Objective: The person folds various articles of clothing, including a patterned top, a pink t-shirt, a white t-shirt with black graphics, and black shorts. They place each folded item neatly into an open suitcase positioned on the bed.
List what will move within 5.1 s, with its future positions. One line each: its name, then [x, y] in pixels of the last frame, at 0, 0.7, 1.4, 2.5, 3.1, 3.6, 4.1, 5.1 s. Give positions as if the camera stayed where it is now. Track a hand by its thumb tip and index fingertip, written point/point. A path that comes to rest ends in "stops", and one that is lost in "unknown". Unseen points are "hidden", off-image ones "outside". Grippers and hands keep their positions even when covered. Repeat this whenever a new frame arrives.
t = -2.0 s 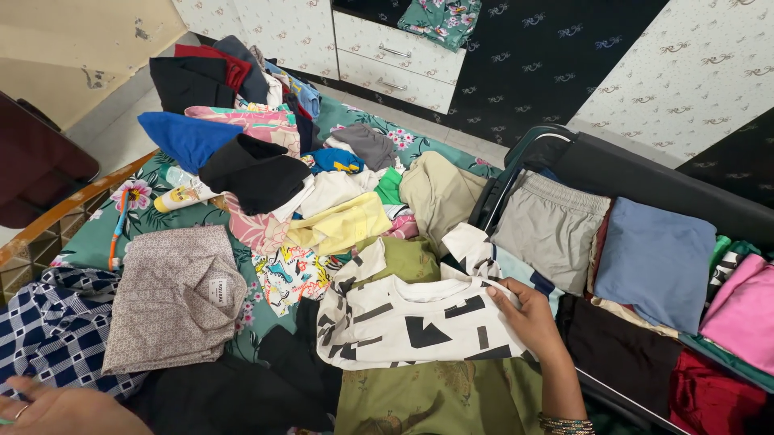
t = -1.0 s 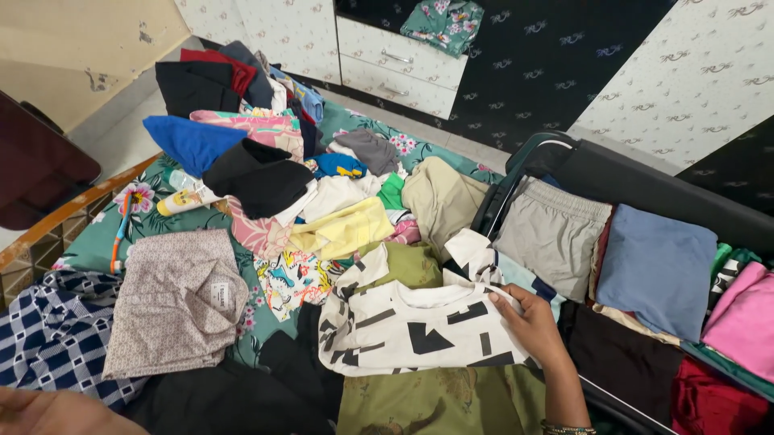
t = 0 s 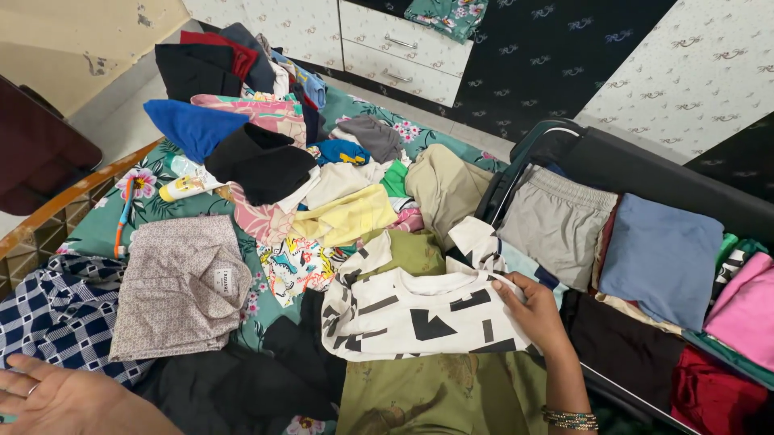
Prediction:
rolled yellow sheet: hidden [129, 245] [129, 245] [270, 232] [418, 290] [459, 275] [436, 186] [375, 219]
left hand: [54, 401]/[35, 389] [94, 354]/outside [125, 223]/[130, 183] [256, 224]/[260, 207] [418, 199]/[413, 215] [422, 213]/[415, 219] [350, 158]/[347, 155] [336, 218]/[350, 199]
right hand: [495, 286]/[494, 289] [496, 292]/[494, 292] [506, 290]/[508, 289] [493, 265]/[500, 231] [512, 297]/[493, 278] [555, 281]/[552, 248] [536, 228]/[545, 229] [373, 258]/[372, 244]

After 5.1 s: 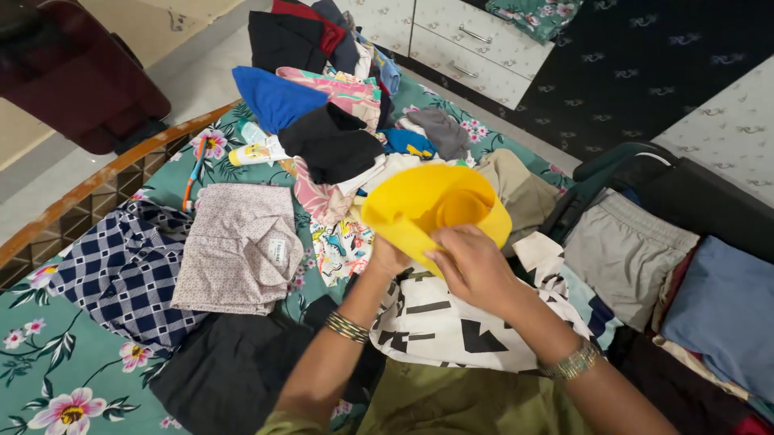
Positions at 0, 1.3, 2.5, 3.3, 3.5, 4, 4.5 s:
rolled yellow sheet: [435, 208] [508, 203] [444, 162] [418, 189] [435, 181] [391, 152] [401, 199]
left hand: [394, 201]/[410, 183] [482, 208]/[478, 184] [402, 163]/[397, 144] [354, 214]/[347, 185] [350, 212]/[341, 184] [361, 216]/[364, 205] [372, 213]/[368, 188]
right hand: [433, 248]/[434, 234] [508, 197]/[535, 163] [468, 209]/[458, 205] [503, 189]/[493, 174] [518, 190]/[532, 172] [425, 206]/[443, 154] [439, 171]/[444, 143]

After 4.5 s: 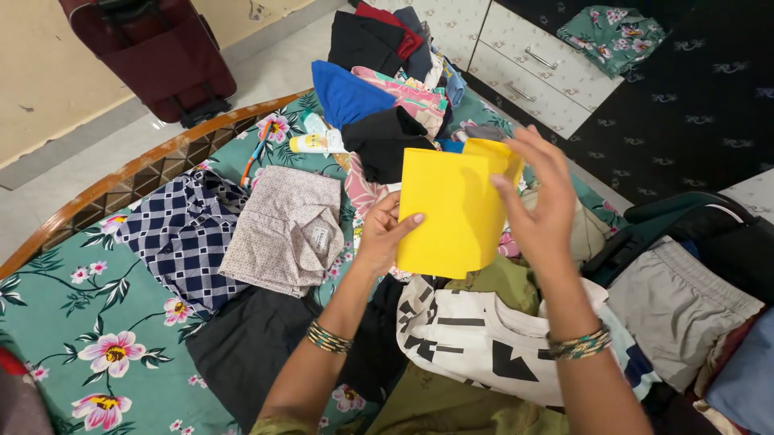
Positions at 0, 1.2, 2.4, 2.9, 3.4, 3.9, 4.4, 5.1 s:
rolled yellow sheet: [457, 208] [449, 188] [461, 188] [477, 189] [458, 183] [435, 178] [303, 175] [151, 321]
left hand: [421, 216]/[420, 193] [437, 206]/[424, 179] [442, 217]/[464, 206] [430, 217]/[441, 206] [436, 220]/[451, 204] [438, 223]/[438, 210] [327, 216]/[327, 199] [170, 284]/[171, 274]
right hand: [501, 186]/[511, 160] [473, 249]/[499, 223] [464, 265]/[493, 211] [575, 247]/[549, 233] [470, 252]/[477, 225] [450, 261]/[463, 226] [481, 267]/[501, 235] [557, 316]/[568, 300]

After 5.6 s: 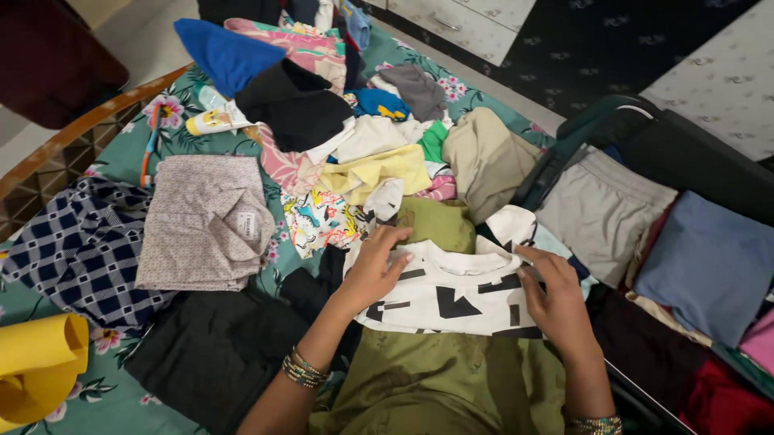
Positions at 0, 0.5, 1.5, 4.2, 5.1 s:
white t-shirt with black graphics: [450, 292] [559, 332] [694, 360] outside [476, 277]
left hand: [406, 255]/[403, 232] [422, 225]/[427, 212] [608, 146]/[603, 149] unknown
right hand: [523, 271]/[522, 249] [539, 279]/[539, 258] [612, 167]/[616, 161] outside [516, 118]/[530, 90]

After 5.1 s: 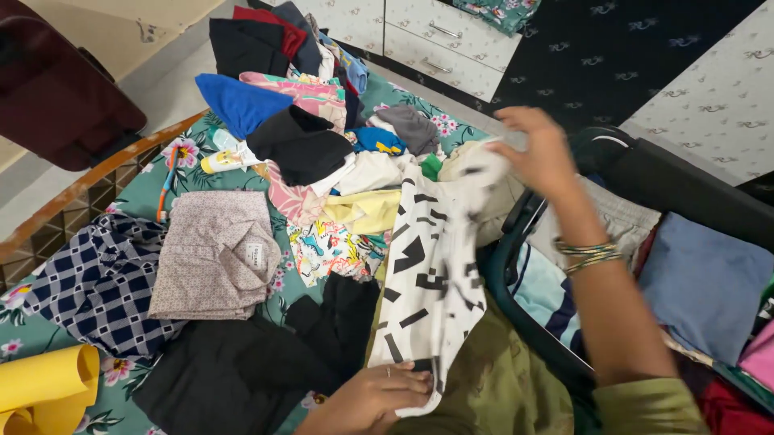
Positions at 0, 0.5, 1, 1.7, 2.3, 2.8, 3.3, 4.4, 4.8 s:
white t-shirt with black graphics: [433, 272] [414, 256] [428, 258] [441, 224] [642, 241] outside outside outside [760, 334]
left hand: [395, 413]/[425, 401] [411, 376]/[434, 367] [391, 311]/[435, 306] [412, 259]/[406, 222] [468, 227]/[467, 198] [511, 262]/[525, 250] [503, 264]/[512, 250] [547, 282]/[538, 249] [542, 280]/[544, 249]
right hand: [495, 146]/[504, 121] [451, 362]/[435, 301] [464, 329]/[459, 317] [417, 298]/[428, 241] [646, 270]/[606, 237] outside outside [751, 318]/outside [716, 319]/[756, 301]

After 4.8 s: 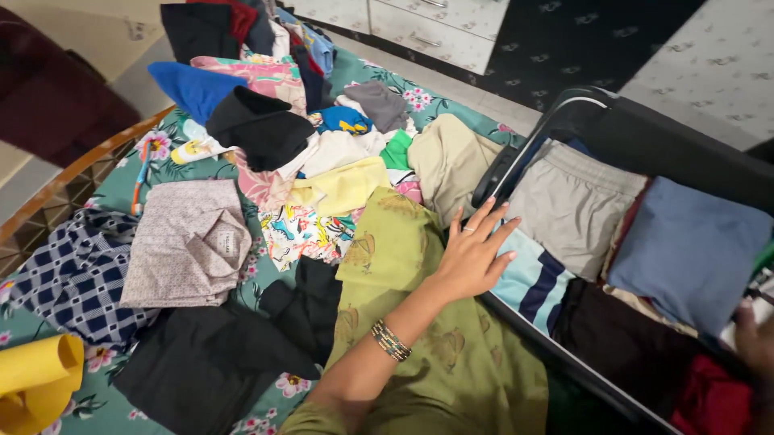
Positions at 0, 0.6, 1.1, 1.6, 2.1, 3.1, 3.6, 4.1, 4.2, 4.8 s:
white t-shirt with black graphics: [752, 308] outside stops
black shorts: [260, 127] [260, 127] [260, 127] [256, 125] [363, 109] [529, 248] [598, 265] [582, 248] [575, 243] [601, 208]
left hand: [512, 255]/[515, 222] [396, 268]/[395, 241] [335, 189]/[319, 173] [286, 111]/[289, 101] [341, 57]/[342, 58] [462, 129]/[509, 92] [508, 159]/[551, 160] [501, 166]/[478, 152] [529, 169]/[511, 153] [502, 89]/[466, 54]
right hand: [713, 294]/[759, 274] [566, 293]/[584, 270] [468, 267]/[473, 271] [469, 264]/[476, 273] [473, 267]/[496, 249] [657, 255]/[692, 207] [755, 272]/[769, 248] [746, 273]/outside [735, 264]/outside outside

